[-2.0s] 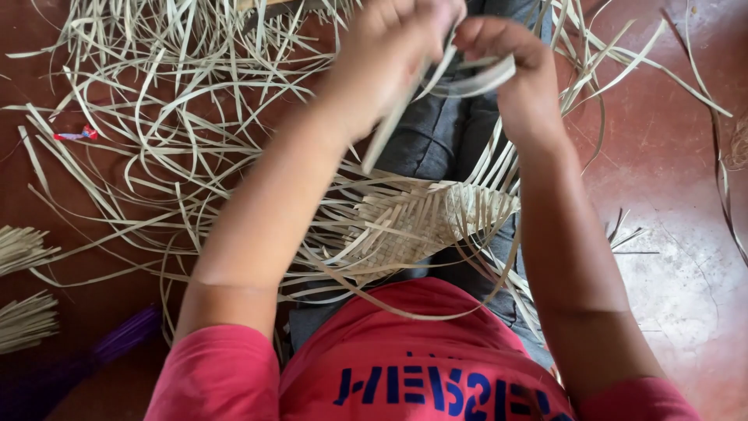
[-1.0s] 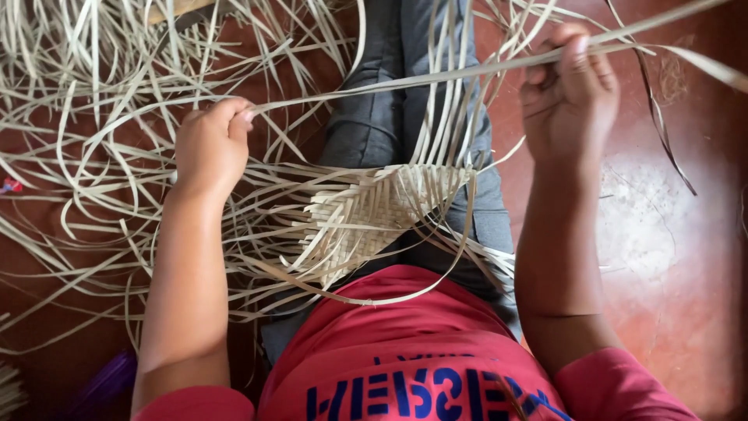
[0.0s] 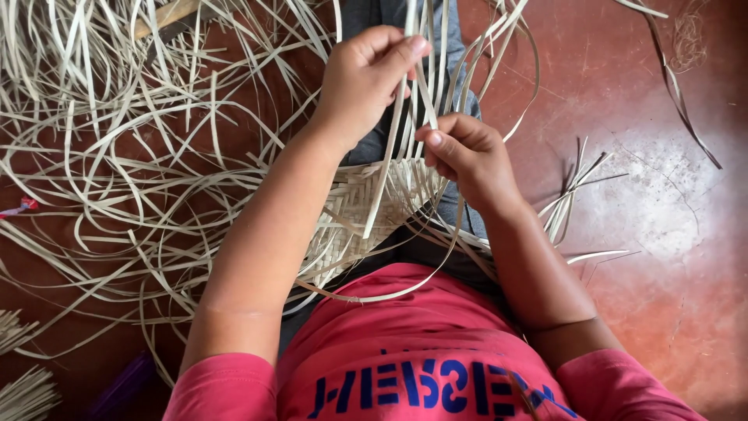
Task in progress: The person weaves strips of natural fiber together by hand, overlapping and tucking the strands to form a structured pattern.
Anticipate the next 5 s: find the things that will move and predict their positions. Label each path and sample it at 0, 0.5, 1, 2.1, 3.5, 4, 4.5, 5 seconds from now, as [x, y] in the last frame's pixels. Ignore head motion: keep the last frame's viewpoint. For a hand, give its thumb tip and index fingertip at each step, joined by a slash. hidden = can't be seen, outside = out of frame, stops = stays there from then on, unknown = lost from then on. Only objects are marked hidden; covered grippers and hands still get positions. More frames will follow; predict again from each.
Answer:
partly woven fiber mat: [362, 208] [362, 208] [362, 208] [362, 208] [362, 208] [362, 208] [380, 201] [378, 199]
long pale fiber strip: [411, 53] [292, 54] [476, 96] [373, 77] [405, 18] [356, 110] [434, 138] [428, 146]
left hand: [421, 46]/[426, 62] outside/[292, 8] [468, 132]/[466, 133] [383, 65]/[409, 94] [274, 65]/[331, 117] [438, 113]/[456, 107] [422, 141]/[415, 138] [401, 145]/[395, 143]
right hand: [428, 134]/[422, 140] [663, 87]/[639, 107] [511, 69]/[524, 53] [468, 95]/[466, 97] [538, 92]/[526, 95] [473, 139]/[479, 123] [485, 140]/[483, 163] [471, 136]/[474, 141]

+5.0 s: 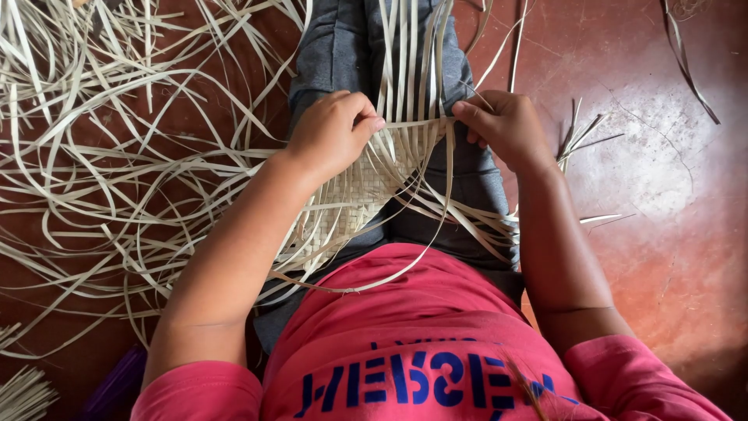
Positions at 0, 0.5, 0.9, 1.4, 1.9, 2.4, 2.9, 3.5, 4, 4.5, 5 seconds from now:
partly woven fiber mat: [360, 184] [358, 184] [353, 215] [350, 188] [349, 186] [347, 186] [347, 186] [344, 192] [346, 193] [342, 197] [350, 198]
long pale fiber strip: [409, 124] [405, 118] [440, 128] [402, 124] [401, 124] [402, 124] [399, 125] [395, 131] [395, 129] [395, 126] [380, 120]
left hand: [380, 124]/[373, 123] [379, 112]/[371, 111] [428, 123]/[419, 135] [369, 123]/[365, 120] [374, 123]/[371, 124] [374, 124]/[368, 141] [365, 133]/[366, 131] [371, 110]/[368, 120] [374, 138]/[373, 124] [374, 128]/[372, 138] [377, 124]/[376, 124]
right hand: [456, 110]/[459, 116] [453, 110]/[456, 112] [455, 109]/[457, 110] [455, 126]/[456, 113] [449, 114]/[461, 110] [541, 59]/[521, 67] [444, 119]/[438, 106] [422, 131]/[428, 118] [420, 134]/[431, 119] [426, 118]/[423, 104] [388, 118]/[395, 110]

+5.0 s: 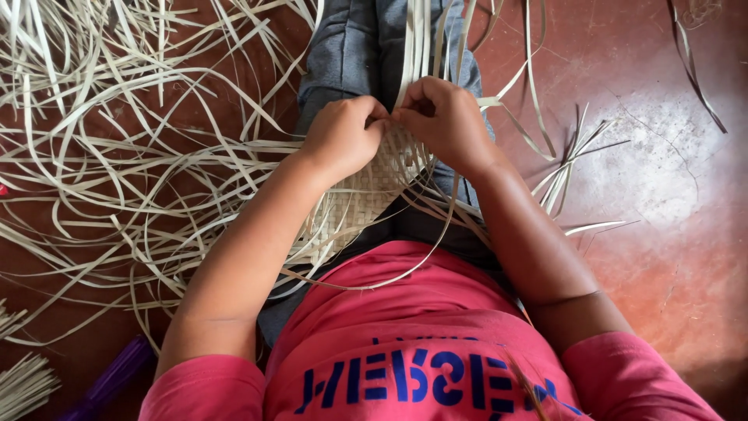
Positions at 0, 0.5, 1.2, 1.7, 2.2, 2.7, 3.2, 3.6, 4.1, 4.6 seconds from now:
long pale fiber strip: [390, 118] [459, 111] [426, 125] [434, 122] [443, 118] [438, 114] [434, 109] [437, 112] [430, 116] [423, 120]
left hand: [387, 121]/[386, 122] [393, 130]/[393, 128] [386, 126]/[391, 128] [401, 130]/[399, 130] [402, 113]/[402, 124] [408, 117]/[403, 120] [397, 110]/[398, 122] [396, 109]/[400, 120] [404, 122]/[400, 119] [408, 123]/[399, 127]
right hand: [398, 116]/[406, 109] [393, 143]/[396, 141] [401, 157]/[392, 151] [402, 149]/[418, 150] [412, 153]/[427, 163] [425, 95]/[412, 91] [417, 169]/[417, 164] [404, 165]/[409, 167] [427, 85]/[415, 81] [423, 100]/[423, 104]

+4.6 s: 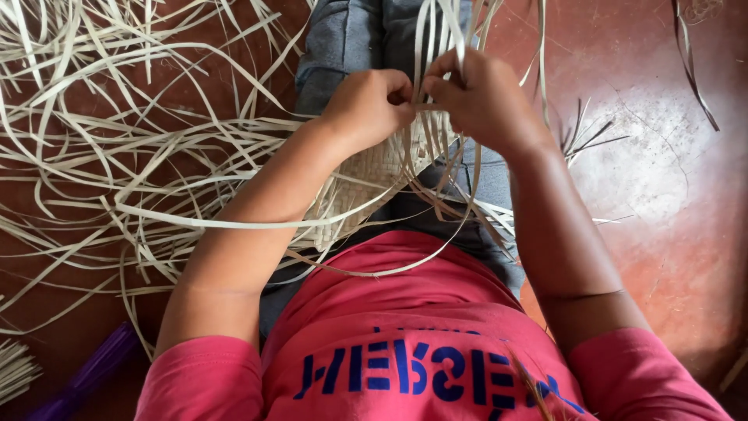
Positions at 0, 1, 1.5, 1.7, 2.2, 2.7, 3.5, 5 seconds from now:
long pale fiber strip: [429, 106] [489, 97] [489, 110] [431, 99] [467, 96] [453, 99] [430, 103] hidden
left hand: [413, 109]/[404, 113] [411, 100]/[407, 110] [404, 101]/[400, 114] [406, 99]/[398, 106] [411, 93]/[392, 109] [409, 93]/[402, 99] [408, 102]/[394, 112] [422, 90]/[418, 97]
right hand: [431, 84]/[431, 89] [414, 122]/[415, 112] [401, 141]/[405, 132] [466, 118]/[470, 118] [408, 130]/[438, 121] [431, 73]/[422, 82] [427, 72]/[440, 83] [437, 100]/[439, 116]

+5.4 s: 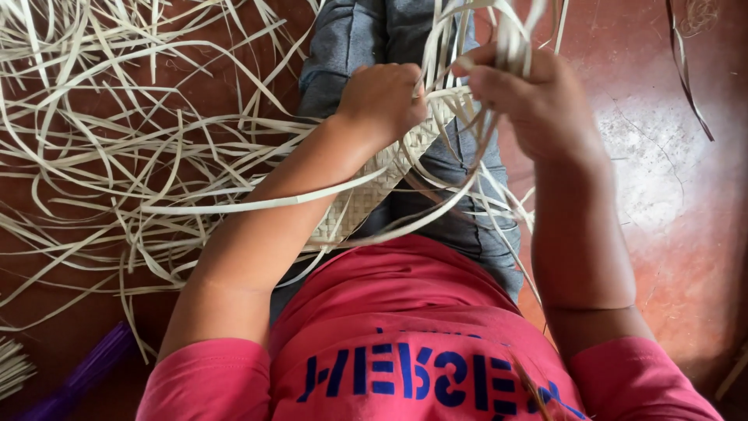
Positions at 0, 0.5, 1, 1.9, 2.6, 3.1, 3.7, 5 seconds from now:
long pale fiber strip: [446, 92] [438, 102] hidden hidden [444, 109] [448, 103] [452, 96] [458, 96]
left hand: [418, 90]/[411, 95] [420, 106]/[416, 109] [421, 95]/[416, 109] [431, 96]/[411, 119] [414, 113]/[400, 118] [429, 103]/[424, 115] [427, 94]/[407, 105] [428, 95]/[424, 115]
right hand: [471, 78]/[460, 70] [440, 73]/[446, 86] [425, 137]/[440, 132] [451, 117]/[473, 150] [455, 78]/[448, 85] [431, 90]/[448, 99] [467, 112]/[476, 113] [482, 45]/[477, 35]

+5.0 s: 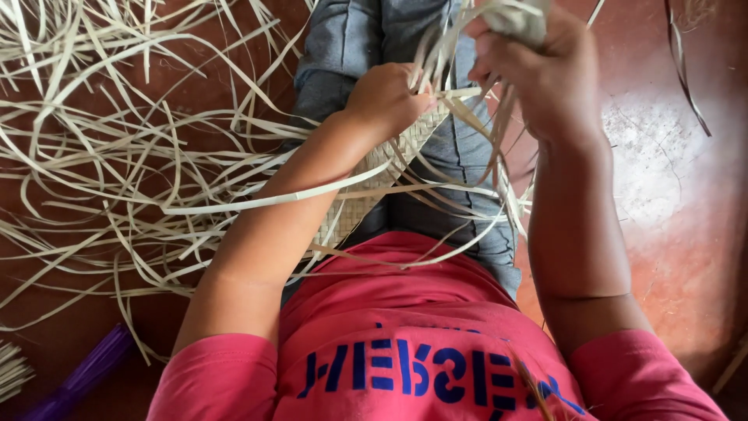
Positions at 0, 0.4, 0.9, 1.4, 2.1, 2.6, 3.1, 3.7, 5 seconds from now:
partly woven fiber mat: [372, 175] [371, 173] [367, 163] [369, 152] [364, 173] stops
left hand: [426, 93]/[421, 112] [441, 91]/[428, 102] [423, 96]/[415, 94] [413, 80]/[405, 82] [412, 96]/[410, 93] [427, 94]/[413, 101] [424, 99]/[412, 103] [437, 101]/[417, 111] [440, 107]/[429, 108]
right hand: [479, 42]/[474, 32] [439, 73]/[445, 82] [410, 99]/[424, 89] [413, 105]/[423, 95] [433, 126]/[441, 113] [434, 89]/[443, 119] [457, 45]/[459, 63] [431, 78]/[445, 87] [437, 118]/[443, 103]

